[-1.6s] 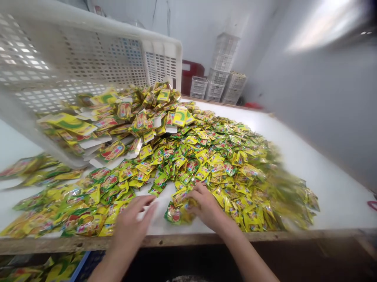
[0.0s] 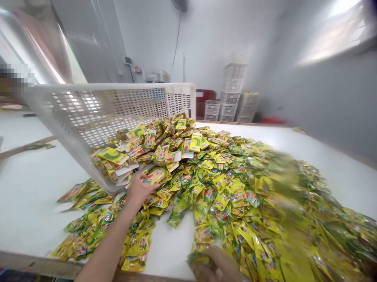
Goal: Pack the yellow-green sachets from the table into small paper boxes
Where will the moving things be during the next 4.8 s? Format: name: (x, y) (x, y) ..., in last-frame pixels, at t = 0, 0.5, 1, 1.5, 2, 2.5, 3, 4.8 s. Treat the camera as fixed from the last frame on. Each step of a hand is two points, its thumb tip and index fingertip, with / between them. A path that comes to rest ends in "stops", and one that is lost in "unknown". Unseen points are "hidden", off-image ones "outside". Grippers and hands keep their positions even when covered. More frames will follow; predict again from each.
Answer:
small yellow-green paper box: (154, 177) (192, 236) (207, 261) (208, 262) (204, 258) (204, 261) (201, 257) hidden
bunch of yellow-green sachets: (199, 265) (210, 240) (206, 242) (204, 246) hidden hidden hidden hidden
left hand: (159, 184)/(147, 178) (193, 234)/(187, 213) (209, 253)/(208, 235) (209, 256)/(209, 241) (208, 257)/(208, 243) (201, 256)/(207, 247) (196, 244)/(196, 232) (169, 227)/(170, 222)
right hand: (201, 264)/(199, 254) (209, 233)/(207, 230) (216, 247)/(210, 248) (213, 252)/(209, 252) (203, 262)/(208, 267) (207, 256)/(209, 252) (202, 242)/(200, 238) (218, 206)/(220, 201)

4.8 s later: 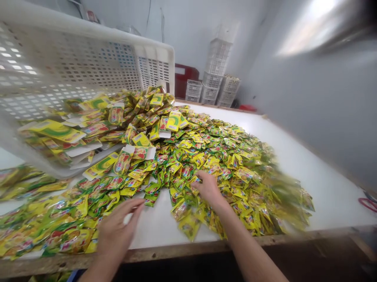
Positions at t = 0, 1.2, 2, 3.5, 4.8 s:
small yellow-green paper box: (123, 161) (123, 161) (119, 156) (172, 225) (177, 228)
bunch of yellow-green sachets: (187, 217) (184, 225) (181, 222) hidden hidden
left hand: (140, 208)/(142, 203) (189, 195)/(189, 195) (130, 160)/(115, 155) (176, 219)/(179, 207) (174, 234)/(185, 222)
right hand: (193, 183)/(195, 179) (193, 198)/(192, 195) (182, 216)/(184, 214) (182, 210)/(177, 203) (205, 191)/(203, 189)

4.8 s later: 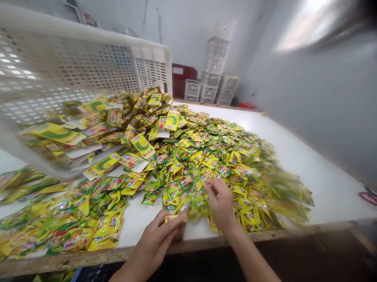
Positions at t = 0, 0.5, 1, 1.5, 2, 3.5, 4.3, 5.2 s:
small yellow-green paper box: (133, 162) (133, 162) (133, 162) (142, 168) (177, 216) (168, 230) (167, 233) (173, 231)
bunch of yellow-green sachets: (201, 199) (201, 192) (193, 209) (207, 188) (182, 203) (178, 208) (173, 211) (171, 209)
right hand: (203, 188)/(201, 186) (202, 191)/(204, 189) (203, 202)/(195, 202) (201, 193)/(202, 188) (187, 203)/(188, 207) (181, 201)/(176, 199) (181, 203)/(176, 199) (184, 202)/(180, 202)

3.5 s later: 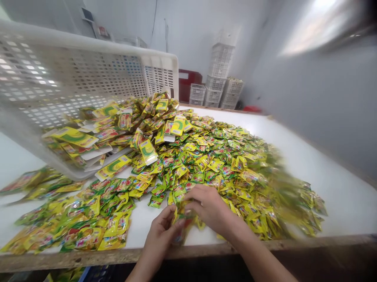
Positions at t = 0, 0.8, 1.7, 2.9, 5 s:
right hand: (187, 204)/(182, 202) (187, 207)/(183, 202) (190, 206)/(187, 206) (183, 224)/(181, 219) (179, 191)/(174, 187)

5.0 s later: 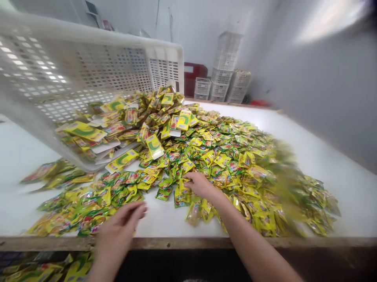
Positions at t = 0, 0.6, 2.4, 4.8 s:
small yellow-green paper box: (154, 146) (154, 146) (183, 210) (170, 231)
bunch of yellow-green sachets: (185, 188) (193, 213) (200, 193) hidden
right hand: (185, 185)/(181, 180) (190, 206)/(188, 199) (196, 197)/(197, 190) (173, 217)/(170, 216)

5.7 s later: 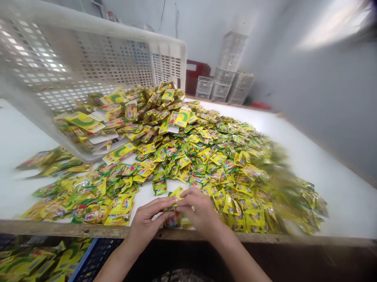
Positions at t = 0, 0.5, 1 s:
right hand: (180, 207)/(177, 205) (193, 205)/(190, 201) (192, 206)/(192, 200)

